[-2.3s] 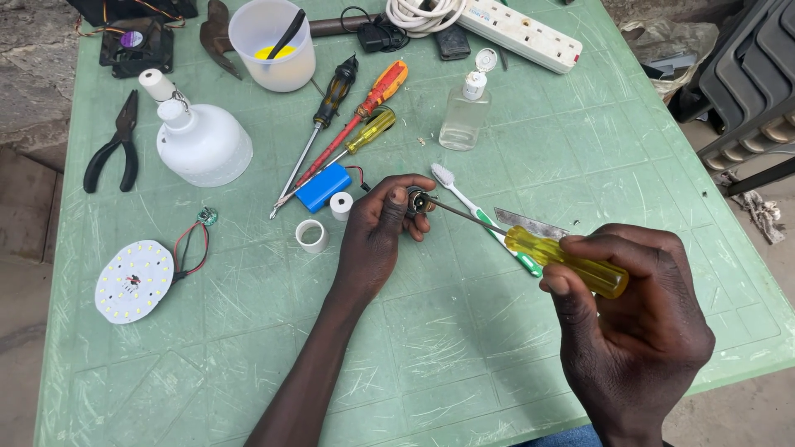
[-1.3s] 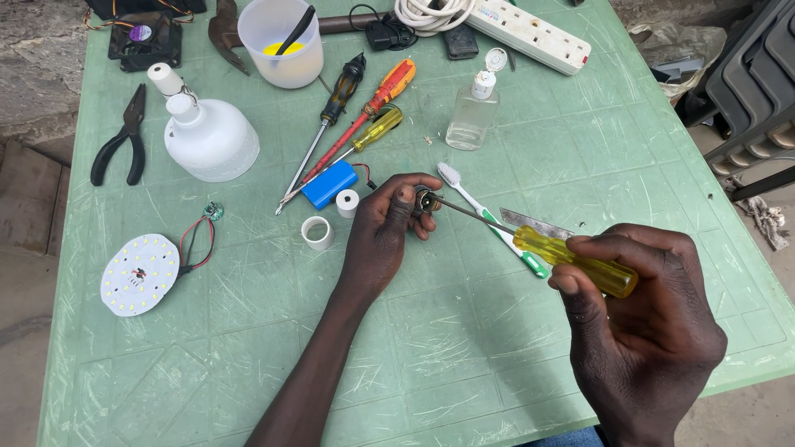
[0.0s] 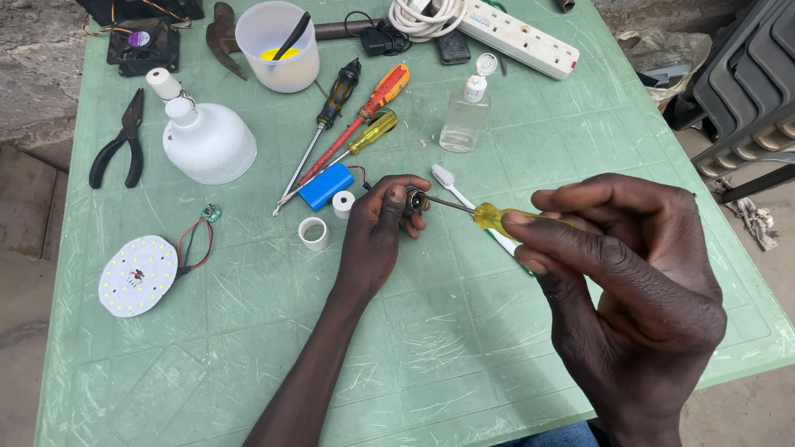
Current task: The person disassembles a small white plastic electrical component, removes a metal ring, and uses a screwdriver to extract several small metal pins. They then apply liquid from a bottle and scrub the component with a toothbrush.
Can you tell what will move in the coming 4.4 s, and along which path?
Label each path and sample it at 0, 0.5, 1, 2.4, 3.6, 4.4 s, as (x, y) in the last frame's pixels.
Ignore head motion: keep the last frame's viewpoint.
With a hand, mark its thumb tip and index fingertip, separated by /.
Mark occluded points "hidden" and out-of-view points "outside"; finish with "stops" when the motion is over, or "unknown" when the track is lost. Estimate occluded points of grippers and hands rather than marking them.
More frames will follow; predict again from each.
long yellow-handled screwdriver: (494, 219) (493, 207) (503, 192) (502, 184) (514, 195) (514, 204)
right hand: (520, 235)/(523, 221) (513, 253)/(536, 199) (559, 202)/(551, 175) (562, 190)/(565, 181) (556, 198)/(594, 195) (541, 211)/(579, 222)

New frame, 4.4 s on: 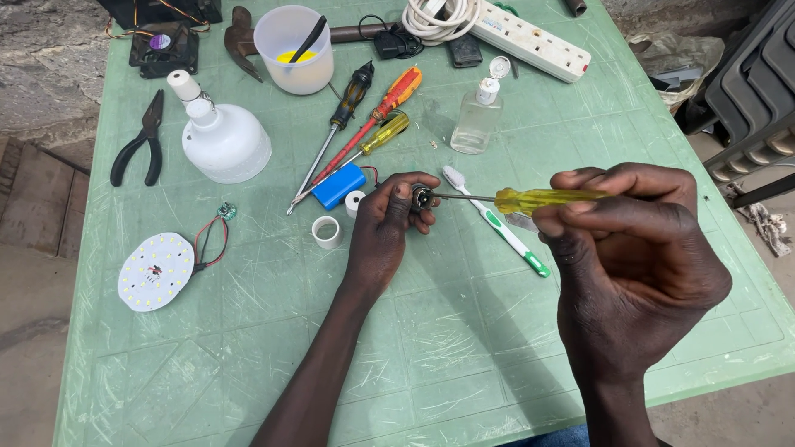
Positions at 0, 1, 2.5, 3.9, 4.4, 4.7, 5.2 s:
long yellow-handled screwdriver: (515, 200) (551, 318) (566, 333) (486, 211) (545, 264) (551, 257) (547, 187)
small black socket insert with metal terminals: (420, 199) (422, 197) (403, 183) (399, 179) (404, 183) (417, 191) (415, 191)
metal ring sleeve: (424, 197) (426, 195) (450, 203) (450, 203) (476, 174) (482, 181) (482, 181)
left hand: (404, 180)/(436, 182) (410, 181)/(435, 180) (388, 172)/(415, 169) (411, 184)/(408, 160) (414, 188)/(407, 160) (425, 205)/(421, 169) (420, 208)/(417, 177)
right hand: (542, 207)/(579, 217) (496, 206)/(485, 209) (531, 228)/(510, 246) (467, 216)/(450, 185) (484, 196)/(475, 165) (494, 206)/(484, 169) (584, 114)/(557, 122)

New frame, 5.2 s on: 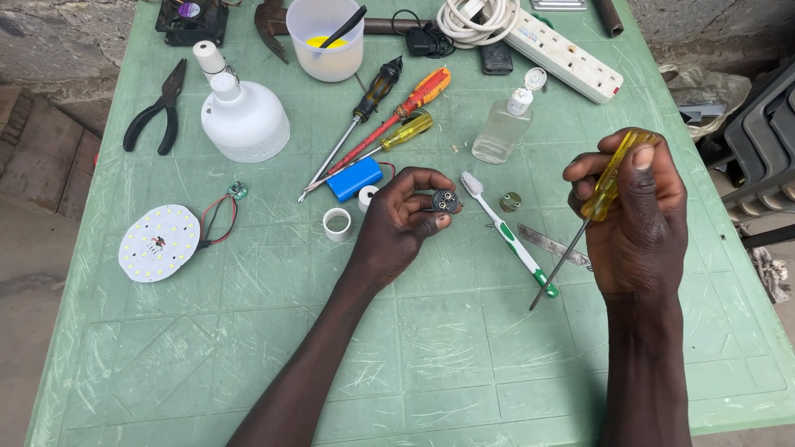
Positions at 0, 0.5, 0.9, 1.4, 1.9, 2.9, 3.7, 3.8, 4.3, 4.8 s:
long yellow-handled screwdriver: (589, 217) (561, 168) (547, 169) (543, 169) (540, 170) (533, 174) (531, 179) (533, 176) (534, 229) (507, 273)
small black socket insert with metal terminals: (445, 201) (437, 193) (437, 192) (439, 190) (441, 194) (437, 193) (436, 191) (438, 191) (433, 189) (442, 198)
left hand: (447, 219)/(448, 188) (453, 213)/(437, 181) (454, 211)/(437, 180) (454, 208)/(441, 178) (452, 209)/(443, 175) (453, 209)/(441, 181) (449, 205)/(439, 174) (450, 206)/(439, 172) (437, 202)/(444, 168) (438, 207)/(462, 180)
right hand: (643, 149)/(607, 152) (637, 141)/(621, 152) (620, 145)/(604, 156) (611, 145)/(598, 152) (595, 160)/(605, 135) (599, 156)/(604, 147) (589, 183)/(597, 164) (595, 176)/(601, 159) (585, 276)/(611, 263) (510, 321)/(535, 313)

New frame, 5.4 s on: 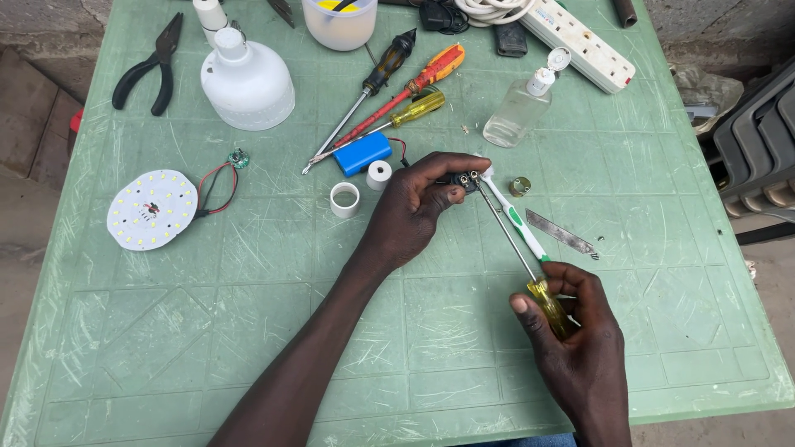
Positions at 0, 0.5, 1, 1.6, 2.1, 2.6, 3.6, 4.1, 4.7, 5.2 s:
long yellow-handled screwdriver: (525, 264) (526, 265) (524, 265) (585, 256) (543, 173) (556, 177) (520, 267) (518, 265) (530, 263) (518, 265)
small black socket insert with metal terminals: (463, 181) (467, 183) (464, 183) (467, 185) (472, 192) (476, 204) (455, 168) (460, 174) stops
left hand: (465, 187)/(487, 164) (463, 191)/(489, 168) (459, 194)/(487, 167) (462, 199)/(483, 170) (480, 208)/(486, 175) (484, 216)/(492, 187) (450, 164)/(464, 149) (454, 171)/(470, 155) stops
right hand: (518, 300)/(547, 268) (536, 288)/(535, 274) (537, 284)/(529, 268) (530, 269)/(539, 252) (483, 201)/(491, 191) (492, 209)/(493, 200) (545, 298)/(524, 283) (533, 299)/(529, 278) (540, 295)/(539, 272) (537, 298)/(530, 277)

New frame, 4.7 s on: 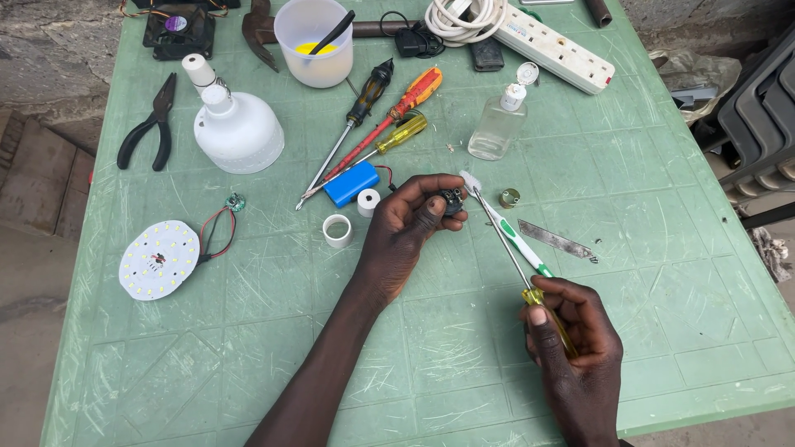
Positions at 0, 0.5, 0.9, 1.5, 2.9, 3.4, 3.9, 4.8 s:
long yellow-handled screwdriver: (524, 278) (513, 282) (513, 280) (522, 279) (514, 286) (522, 291) (520, 188) (532, 187)
small black socket insert with metal terminals: (450, 202) (447, 200) (444, 199) (445, 200) (450, 204) (448, 200) (463, 208) (469, 225)
left hand: (444, 200)/(459, 183) (442, 198)/(457, 181) (439, 198)/(454, 180) (439, 198)/(452, 180) (444, 203)/(460, 186) (444, 200)/(455, 184) (465, 209)/(473, 186) (480, 238)/(482, 208)
right hand: (537, 311)/(534, 286) (534, 314)/(526, 293) (540, 314)/(528, 292) (548, 315)/(561, 293) (535, 316)/(530, 297) (525, 319)/(546, 302) (473, 211)/(479, 199) (483, 232)/(489, 218)

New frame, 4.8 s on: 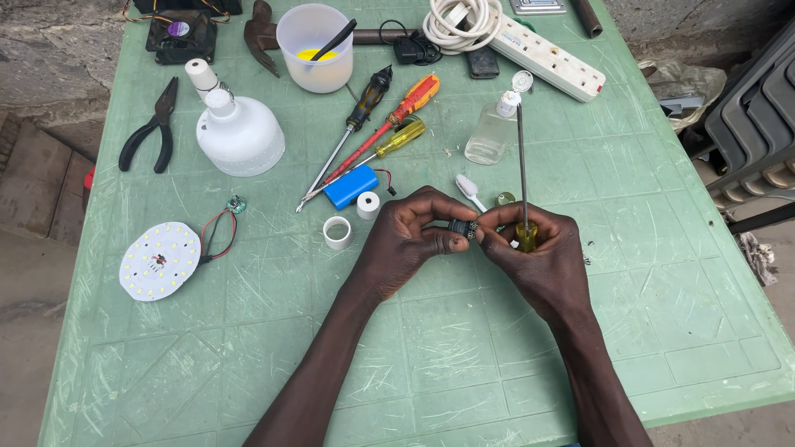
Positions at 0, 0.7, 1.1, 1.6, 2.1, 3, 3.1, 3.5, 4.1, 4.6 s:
long yellow-handled screwdriver: (523, 192) (510, 199) (517, 200) (506, 199) (515, 197) (491, 291) (490, 290) (488, 289) (494, 288) (498, 284)
small black socket insert with metal terminals: (462, 228) (459, 223) (463, 230) (454, 219) (439, 197) (434, 201) stops
left hand: (473, 241)/(474, 213) (459, 225)/(472, 202) (465, 237)/(472, 212) (453, 216)/(463, 199) (435, 193)/(442, 171) (425, 194)/(442, 182) stops
right hand: (475, 236)/(481, 222) (469, 233)/(474, 219) (474, 242)/(479, 232) (479, 242)/(478, 233) (491, 223)/(493, 212) (490, 310)/(488, 292) (491, 311)/(488, 293) (490, 313)/(488, 293) (521, 314)/(510, 297) (493, 314)/(531, 287)

